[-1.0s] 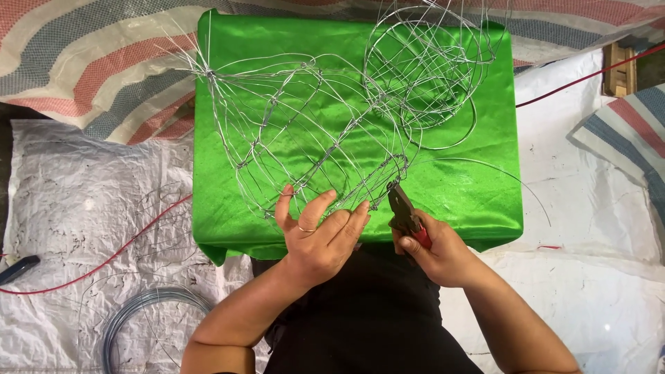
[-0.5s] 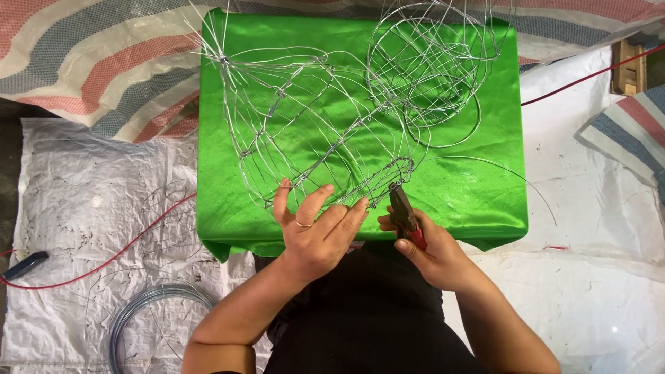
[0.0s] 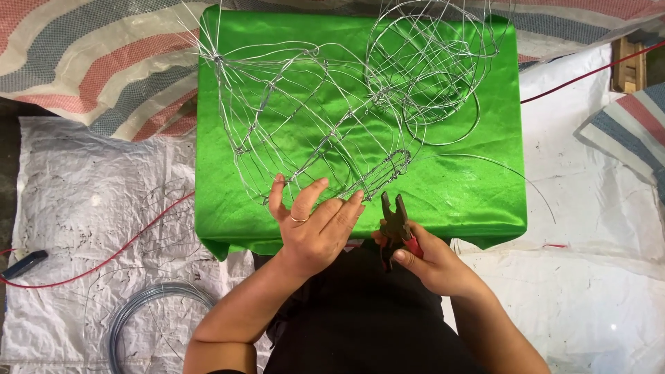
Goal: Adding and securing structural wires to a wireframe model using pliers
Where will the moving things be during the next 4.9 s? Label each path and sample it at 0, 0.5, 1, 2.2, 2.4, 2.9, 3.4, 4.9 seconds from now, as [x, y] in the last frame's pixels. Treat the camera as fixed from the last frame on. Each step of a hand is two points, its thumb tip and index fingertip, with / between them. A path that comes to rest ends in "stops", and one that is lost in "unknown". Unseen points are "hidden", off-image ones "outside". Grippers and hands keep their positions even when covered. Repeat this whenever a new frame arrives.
teardrop-shaped wire cage: [310, 122] [302, 120] [314, 138] [322, 145] [325, 143] [335, 144] [337, 144] [304, 149]
red-handled pliers: [397, 231] [396, 225] [403, 248] [408, 251] [408, 254] [412, 257] [412, 258] [419, 238]
left hand: [359, 199]/[363, 194] [344, 191]/[348, 185] [344, 220]/[347, 216] [344, 200]/[339, 196] [345, 201]/[337, 199] [351, 200]/[335, 206] [357, 200]/[346, 204] [295, 196]/[275, 191]
right hand: [386, 251]/[382, 228] [388, 247]/[381, 222] [401, 272]/[379, 238] [405, 274]/[385, 236] [404, 277]/[385, 238] [409, 281]/[388, 240] [410, 281]/[389, 241] [412, 263]/[397, 224]

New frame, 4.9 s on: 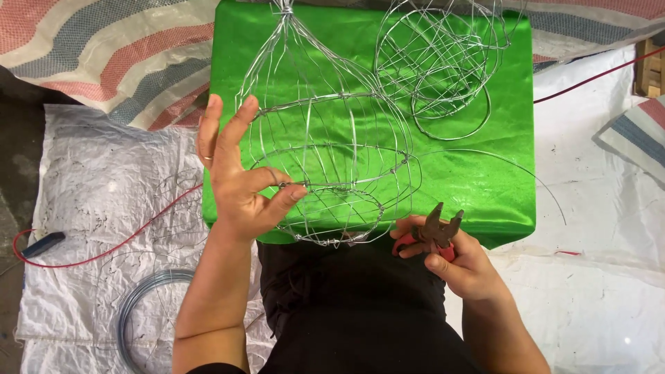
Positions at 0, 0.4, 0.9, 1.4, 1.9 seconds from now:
teardrop-shaped wire cage: [322, 140] [319, 142] [329, 128] stops
red-handled pliers: [434, 237] [428, 229] [395, 234] [427, 222] [413, 206]
left hand: [311, 187]/[292, 182] [288, 199]/[279, 168] [364, 213]/[349, 174] [350, 225]/[357, 214] [357, 228]/[364, 219]
right hand: [426, 261]/[412, 222] [423, 253]/[401, 214] [395, 263]/[375, 224] [435, 248]/[425, 209] [428, 225]/[414, 179]

